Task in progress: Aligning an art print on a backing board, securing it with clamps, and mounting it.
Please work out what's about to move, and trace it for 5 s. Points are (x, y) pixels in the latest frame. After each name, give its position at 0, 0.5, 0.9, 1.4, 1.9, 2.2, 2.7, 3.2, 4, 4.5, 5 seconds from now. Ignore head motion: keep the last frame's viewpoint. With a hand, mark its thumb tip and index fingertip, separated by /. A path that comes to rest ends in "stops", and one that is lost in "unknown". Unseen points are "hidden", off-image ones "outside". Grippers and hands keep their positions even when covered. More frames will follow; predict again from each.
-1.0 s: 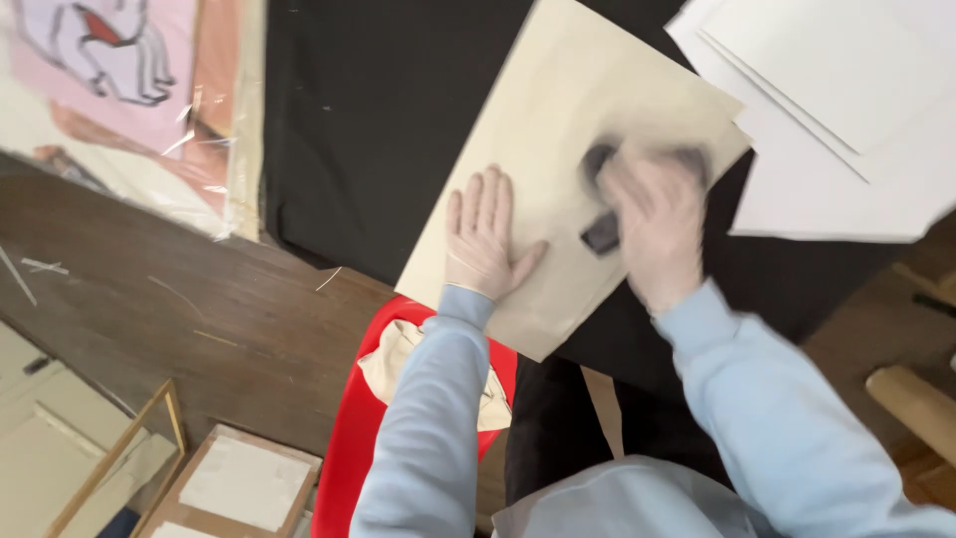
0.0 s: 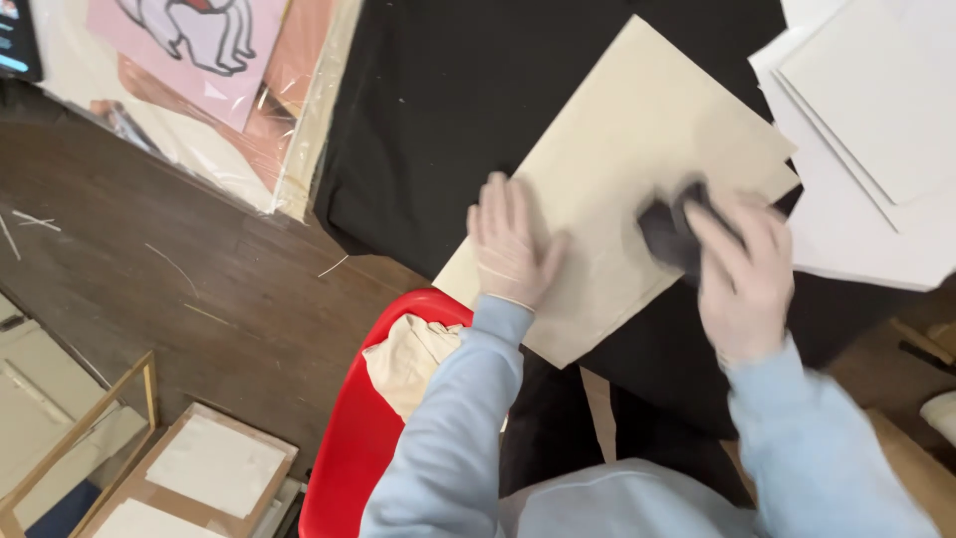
dark gray cloth: (684, 232) (770, 353) (835, 365) stops
cream paper sheets: (612, 187) (587, 224) (396, 141) (451, 140) stops
purple art print: hidden hidden (616, 241) (658, 249) (656, 250) (647, 273) (618, 274) (613, 289) (650, 273) (656, 330) (607, 367)
white paper sheet: (866, 232) (866, 232) (866, 232) (866, 232) (866, 232) (866, 232) (866, 232) (866, 232) (852, 206) (930, 176) outside
left hand: (569, 245)/(522, 182) (469, 251)/(471, 221) (286, 148)/(271, 112) (562, 291)/(550, 247) (557, 272)/(545, 242) (548, 288)/(549, 262) (540, 323)/(546, 298) (543, 349)/(552, 320) (573, 356)/(585, 314) (581, 411)/(595, 362) (540, 457)/(546, 405)
right hand: (708, 237)/(695, 209) (750, 368)/(763, 339) (753, 377)/(765, 350) (690, 350)/(694, 313) (704, 349)/(705, 311) (732, 348)/(723, 318) (816, 314)/(800, 298) outside (866, 214)/(936, 192) (949, 202)/outside outside

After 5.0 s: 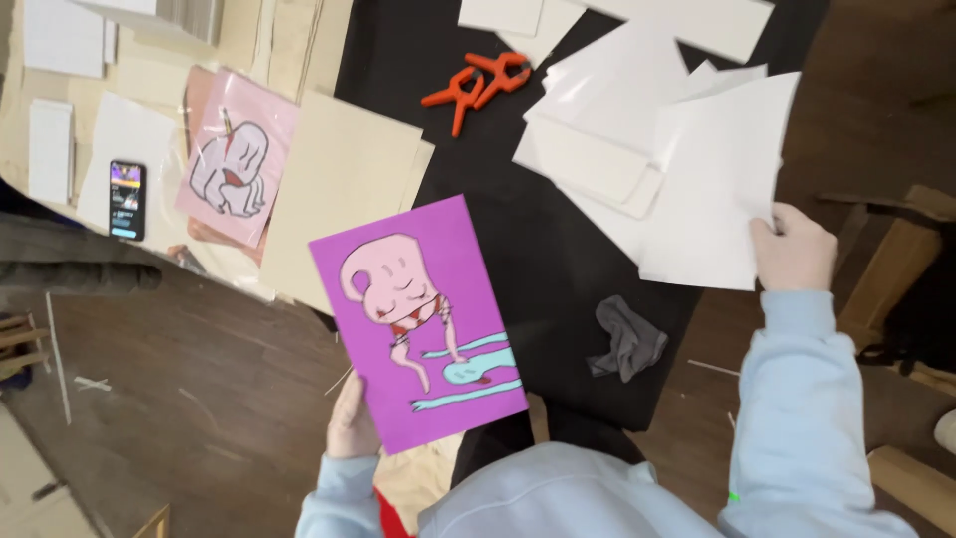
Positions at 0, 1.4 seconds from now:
purple art print: (421, 323) (323, 294)
white paper sheet: (717, 182) outside
left hand: (354, 380)/(373, 351) (256, 354)/(276, 333)
right hand: (759, 219)/(767, 206) outside

